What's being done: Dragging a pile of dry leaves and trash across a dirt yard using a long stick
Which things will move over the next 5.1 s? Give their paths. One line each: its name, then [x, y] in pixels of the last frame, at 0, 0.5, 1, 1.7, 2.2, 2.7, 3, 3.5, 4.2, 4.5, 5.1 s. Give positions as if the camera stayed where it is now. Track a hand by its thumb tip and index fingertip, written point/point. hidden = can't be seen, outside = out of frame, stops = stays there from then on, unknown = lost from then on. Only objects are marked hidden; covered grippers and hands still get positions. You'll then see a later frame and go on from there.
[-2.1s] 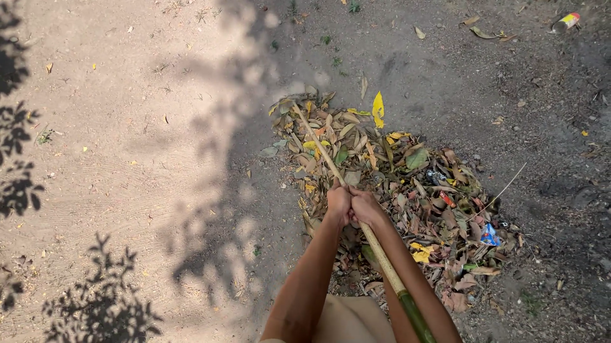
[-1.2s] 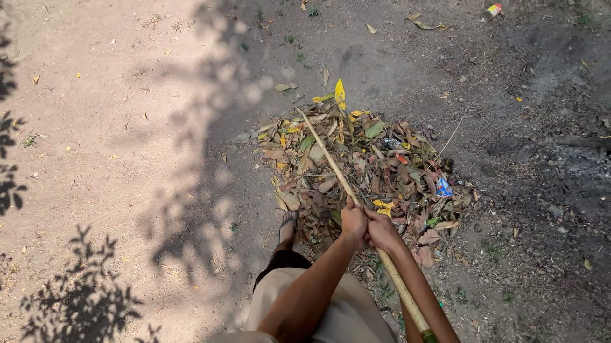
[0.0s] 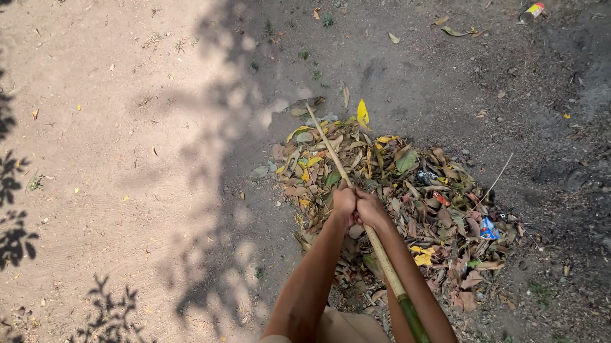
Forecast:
long bamboo-handled rake: [361, 210] [383, 262] [389, 266] [307, 217] [282, 165] [268, 83] [269, 43] outside outside outside outside
pile of dry leaves and trash: [395, 202] [401, 229] [412, 246] [407, 202] [407, 202] [407, 202] [407, 202] [407, 202] hidden hidden hidden
left hand: [352, 188]/[344, 181] [379, 249]/[369, 240] [385, 259]/[372, 244] [303, 212]/[298, 198] [275, 163]/[279, 163] [262, 76]/[270, 84] [265, 35]/[273, 45] outside outside outside outside
right hand: [358, 206]/[353, 191] [393, 279]/[386, 257] [396, 285]/[392, 264] [309, 227]/[310, 211] [285, 171]/[280, 168] [267, 84]/[269, 80] [263, 34]/[270, 35] outside outside outside outside

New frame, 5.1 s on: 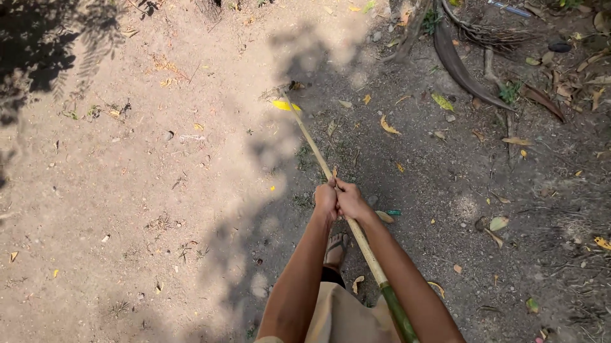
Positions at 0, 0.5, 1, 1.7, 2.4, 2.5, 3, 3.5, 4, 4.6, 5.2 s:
long bamboo-handled rake: [346, 208] [363, 180] [411, 214] [435, 203] [426, 114] [430, 104] [430, 50] outside outside [420, 33] [425, 74]
long yellow leaf: [285, 106] [293, 89] [340, 115] [318, 123] stops
left hand: [342, 182]/[352, 191] [354, 154]/[364, 161] [406, 193]/[418, 201] [442, 193]/[453, 203] [434, 101]/[442, 110] [439, 90]/[448, 99] [436, 45]/[445, 51] outside outside [430, 25]/[437, 28] [429, 80]/[437, 85]
right hand: [336, 190]/[334, 183] [352, 164]/[347, 159] [405, 204]/[396, 197] [438, 198]/[428, 188] [420, 108]/[416, 103] [425, 96]/[419, 93] [432, 41]/[424, 40] outside outside [418, 37]/[412, 36] [432, 75]/[422, 72]

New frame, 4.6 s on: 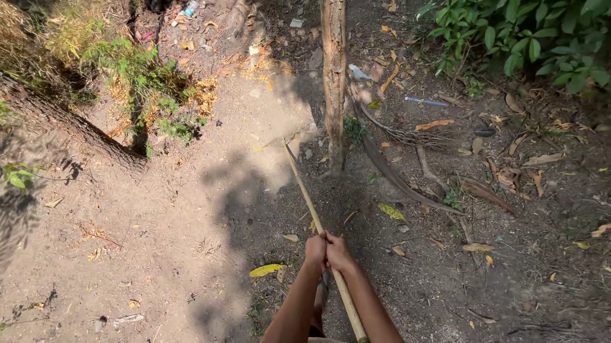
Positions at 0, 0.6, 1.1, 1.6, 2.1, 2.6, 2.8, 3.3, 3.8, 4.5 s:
long bamboo-handled rake: [325, 240] [335, 319] [294, 270] [324, 278] outside outside outside outside outside outside
left hand: [331, 235]/[338, 243] [344, 316]/[353, 329] [301, 264]/[308, 272] [324, 268]/[330, 277] outside outside outside outside outside outside
right hand: [324, 241]/[320, 233] [341, 331]/[331, 318] [293, 264]/[288, 260] [321, 271]/[317, 264] outside outside outside outside outside outside

